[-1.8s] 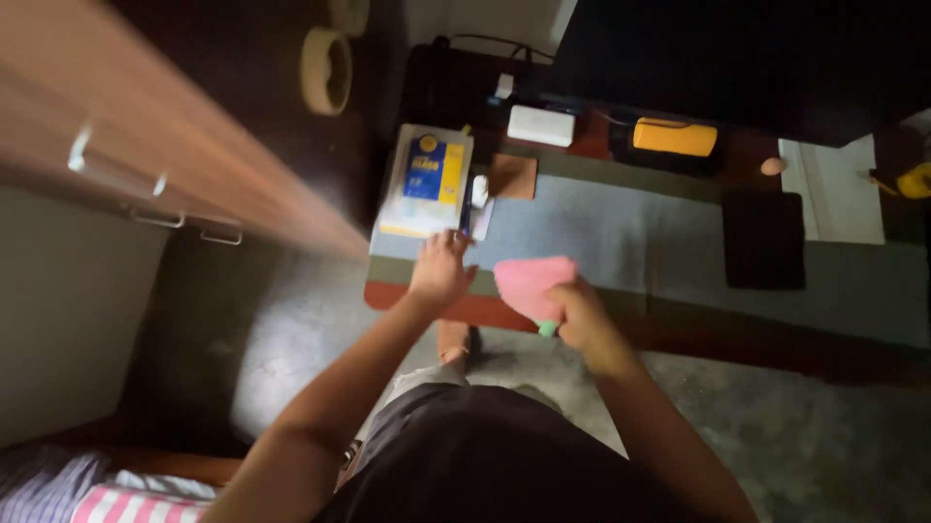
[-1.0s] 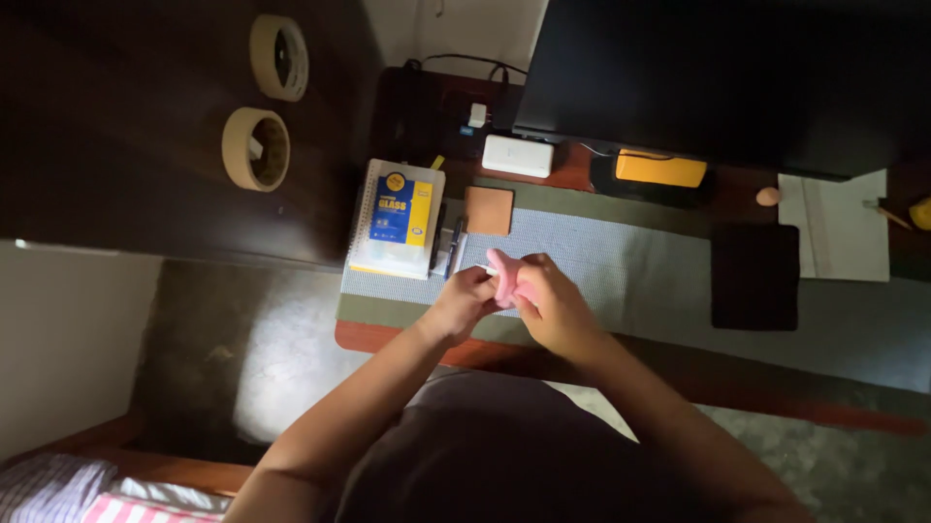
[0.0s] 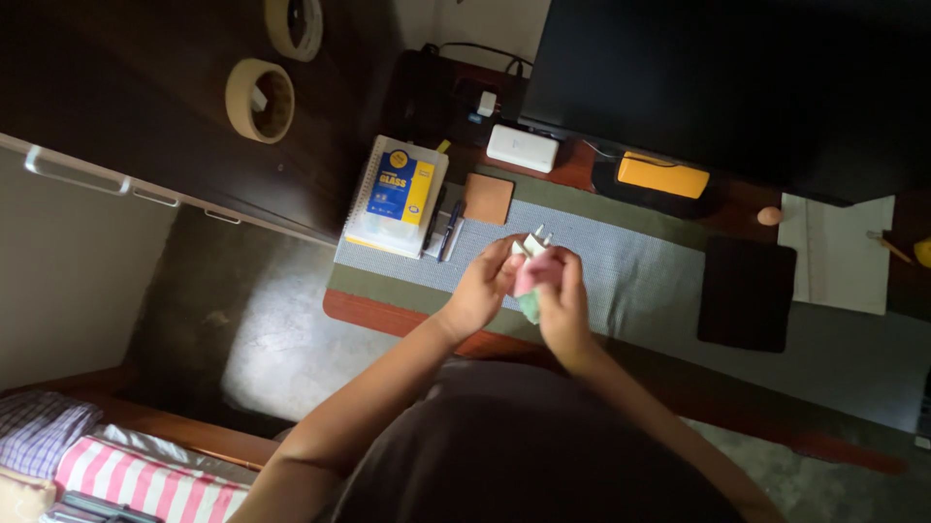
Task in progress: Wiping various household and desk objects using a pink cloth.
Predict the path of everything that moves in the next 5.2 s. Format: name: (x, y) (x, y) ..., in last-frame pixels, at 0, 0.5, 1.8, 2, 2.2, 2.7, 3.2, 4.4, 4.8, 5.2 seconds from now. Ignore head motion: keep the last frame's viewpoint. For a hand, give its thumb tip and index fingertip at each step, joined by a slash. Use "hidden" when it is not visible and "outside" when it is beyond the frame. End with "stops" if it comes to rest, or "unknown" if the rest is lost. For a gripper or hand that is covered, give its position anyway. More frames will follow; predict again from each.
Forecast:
pink and green cloth: (535, 279) (535, 278) (530, 301) (520, 307) (517, 304) (515, 331) (541, 292) (510, 266) (493, 265) (460, 265)
white plug-in charger: (529, 248) hidden (494, 308) (481, 307) (482, 307) (475, 319) (511, 284) (469, 265) (467, 259) (465, 252)
blue pen: (451, 232) (451, 232) (451, 232) (451, 232) (451, 232) (451, 232) (451, 232) (451, 232) (458, 215) (431, 226)
left hand: (521, 259)/(528, 239) (513, 305)/(532, 278) (507, 291)/(517, 279) (500, 278)/(514, 274) (502, 278)/(512, 278) (497, 298)/(507, 314) (503, 279)/(497, 267) (472, 269)/(458, 262) (452, 243)/(451, 241) (430, 254)/(427, 258)
right hand: (537, 274)/(548, 251) (535, 281)/(542, 273) (519, 326)/(517, 286) (516, 326)/(516, 286) (514, 316)/(518, 294) (504, 355)/(504, 351) (550, 282)/(529, 261) (513, 245)/(512, 238) (478, 264)/(483, 256) (464, 268)/(466, 257)

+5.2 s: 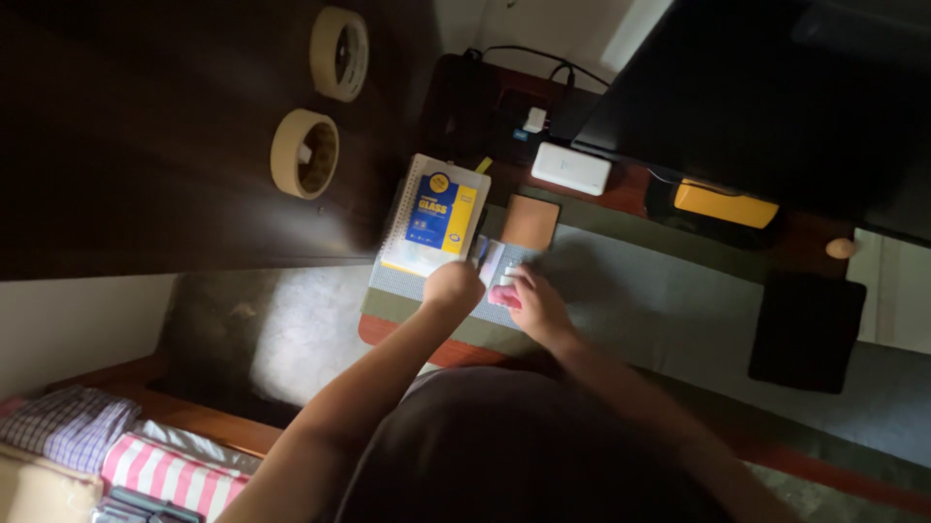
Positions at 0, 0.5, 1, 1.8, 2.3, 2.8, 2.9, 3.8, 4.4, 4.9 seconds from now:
pink and green cloth: (505, 295) (497, 228) (495, 209) (490, 219) (574, 244) (637, 280) (630, 272) (659, 290) (670, 268) (648, 294)
white plug-in charger: (509, 279) (494, 254) stops
blue pen: (477, 257) (441, 280) (441, 310) (474, 295) (536, 278) (615, 302) (618, 304) (647, 305) (653, 331) (636, 306)
black pen: hidden hidden hidden (473, 257) (537, 289) (605, 286) (608, 288) (628, 289) (628, 320) (616, 289)
left hand: (473, 281)/(469, 283) (451, 300)/(443, 303) (453, 319)/(448, 320) (475, 310)/(473, 308) (527, 290)/(531, 295) (589, 311)/(580, 304) (593, 311)/(587, 312) (611, 315)/(602, 298) (625, 328)/(620, 338) (604, 317)/(591, 317)
right hand: (508, 298)/(512, 287) (486, 238)/(503, 217) (486, 207)/(486, 194) (482, 230)/(486, 209) (555, 245)/(565, 236) (627, 279)/(605, 270) (628, 274)/(609, 282) (652, 281)/(631, 277) (646, 270)/(635, 267) (690, 287)/(639, 269)

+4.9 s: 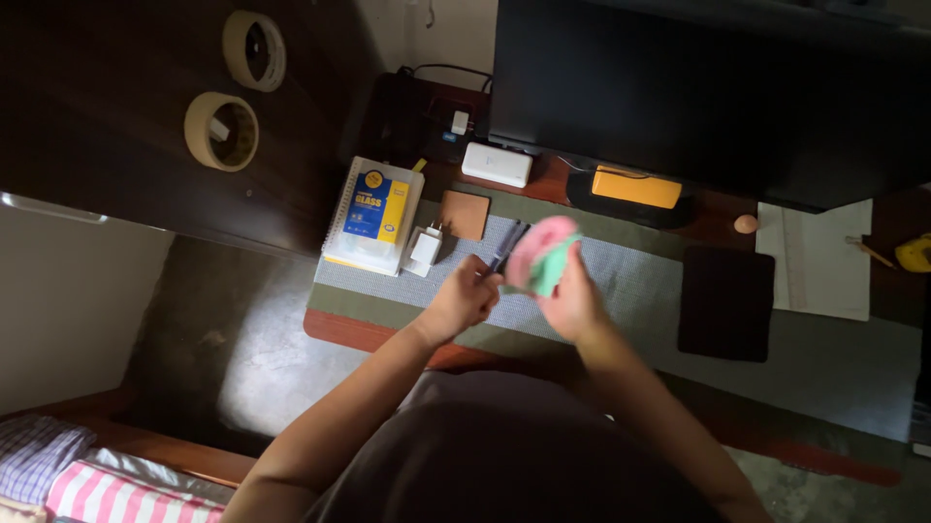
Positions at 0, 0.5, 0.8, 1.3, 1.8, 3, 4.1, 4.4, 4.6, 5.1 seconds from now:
pink and green cloth: (541, 256) (575, 237) (509, 324) (505, 308) (552, 257) (502, 234) (408, 294) (319, 441) outside outside
white plug-in charger: (426, 247) (426, 247) (426, 247) (426, 247) (426, 247) (426, 247) (400, 284) (300, 440) outside outside
blue pen: (503, 248) (516, 284) (504, 284) (485, 284) (575, 224) (466, 283) (339, 343) (288, 475) outside outside
black pen: (509, 251) (512, 298) (517, 311) (526, 333) (563, 226) (469, 291) (335, 345) (285, 480) outside outside
left hand: (499, 277)/(491, 280) (491, 297)/(490, 314) (480, 326)/(483, 323) (485, 304)/(487, 286) (525, 284)/(528, 272) (458, 296)/(470, 306) (365, 367)/(367, 361) (321, 487)/(323, 475) outside outside
right hand: (572, 244)/(534, 236) (593, 208)/(564, 194) (496, 334)/(491, 326) (488, 318)/(483, 254) (548, 249)/(554, 218) (488, 238)/(491, 222) (410, 309)/(395, 272) (331, 436)/(277, 436) outside outside

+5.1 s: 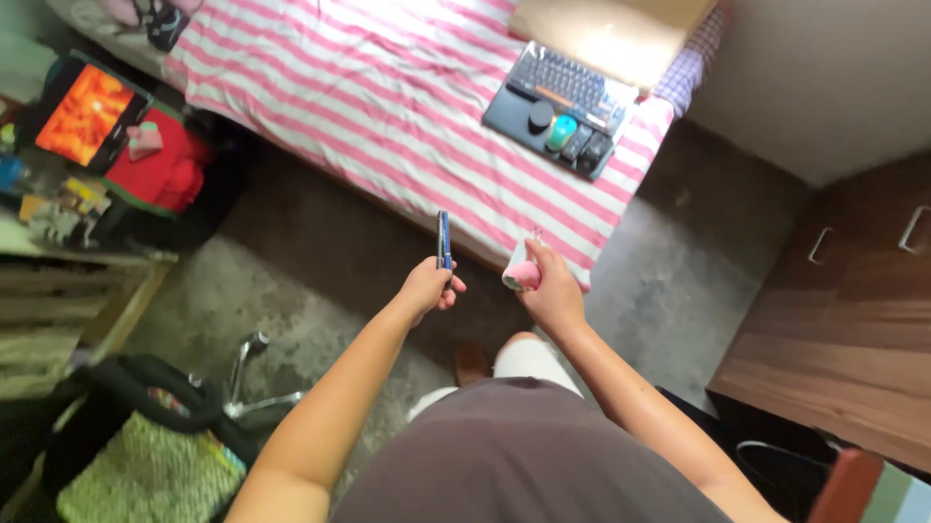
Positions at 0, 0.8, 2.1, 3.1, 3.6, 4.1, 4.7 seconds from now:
pink and green cloth: (524, 275) (508, 116) (508, 148) (645, 277) outside outside outside
white plug-in charger: (521, 256) (525, 103) (529, 116) stops
blue pen: (445, 247) (502, 121) (506, 107) hidden hidden hidden hidden
black pen: (439, 245) (499, 120) (502, 101) hidden hidden hidden hidden
left hand: (449, 270)/(455, 267) (488, 137)/(485, 129) (500, 111)/(493, 104) (641, 251)/(640, 259) (724, 502)/(729, 493) outside outside
right hand: (517, 281)/(530, 239) (515, 125)/(521, 101) (509, 155)/(520, 145) (661, 309)/(660, 293) outside outside outside

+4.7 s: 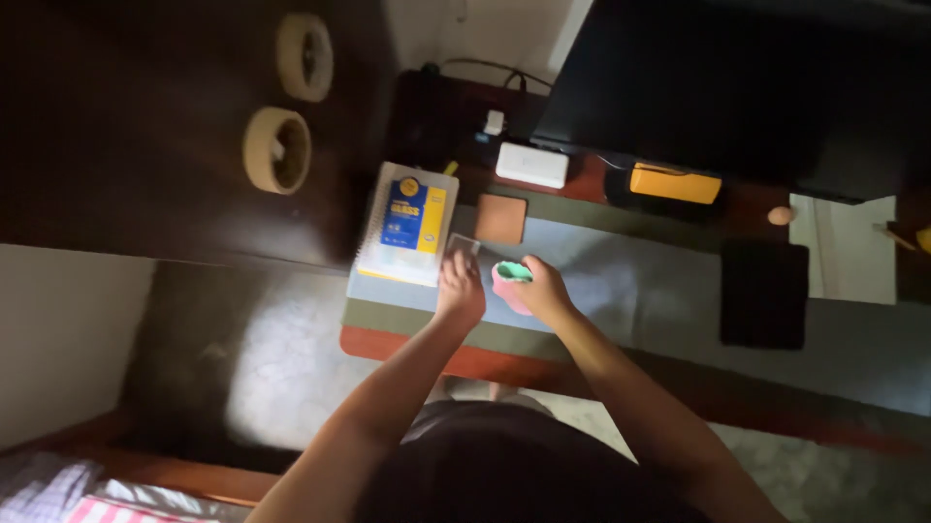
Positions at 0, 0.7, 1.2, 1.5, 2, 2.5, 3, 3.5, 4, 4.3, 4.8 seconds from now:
pink and green cloth: (511, 285) (552, 309) (446, 387) outside outside outside outside outside outside outside outside
small clear plastic case: (461, 253) (476, 287) hidden hidden hidden outside outside outside outside outside hidden
left hand: (480, 287)/(474, 255) (481, 291)/(467, 266) (389, 372)/(436, 329) outside/(368, 497) outside outside outside outside outside outside outside
right hand: (510, 279)/(522, 269) (559, 295)/(554, 286) (476, 429)/(447, 397) outside outside outside outside outside outside outside outside

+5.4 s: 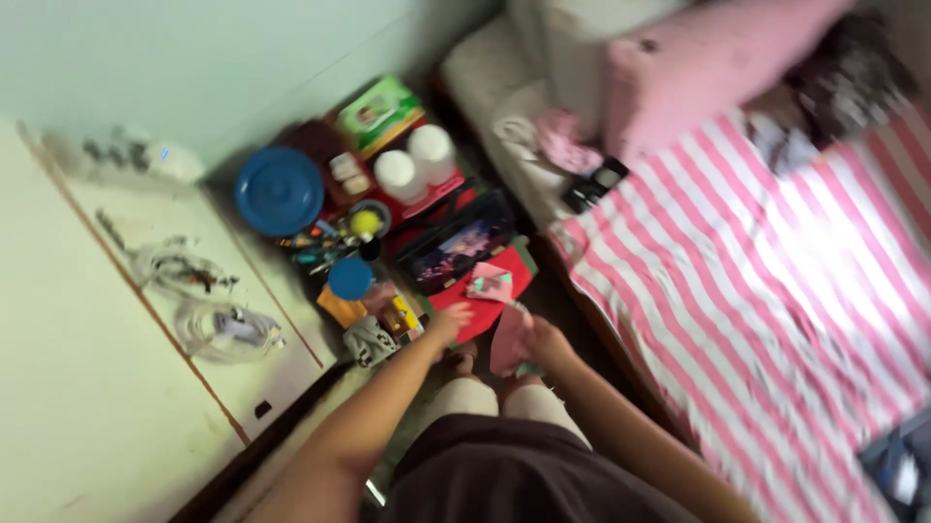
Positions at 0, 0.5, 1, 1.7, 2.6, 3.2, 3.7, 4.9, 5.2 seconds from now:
pink and green cloth: (511, 341) (706, 457) outside outside outside outside outside outside outside
left hand: (466, 304)/(475, 295) (698, 439)/(703, 429) outside outside outside outside outside outside outside
right hand: (517, 332)/(515, 327) (765, 474)/(729, 444) outside outside outside outside outside outside outside

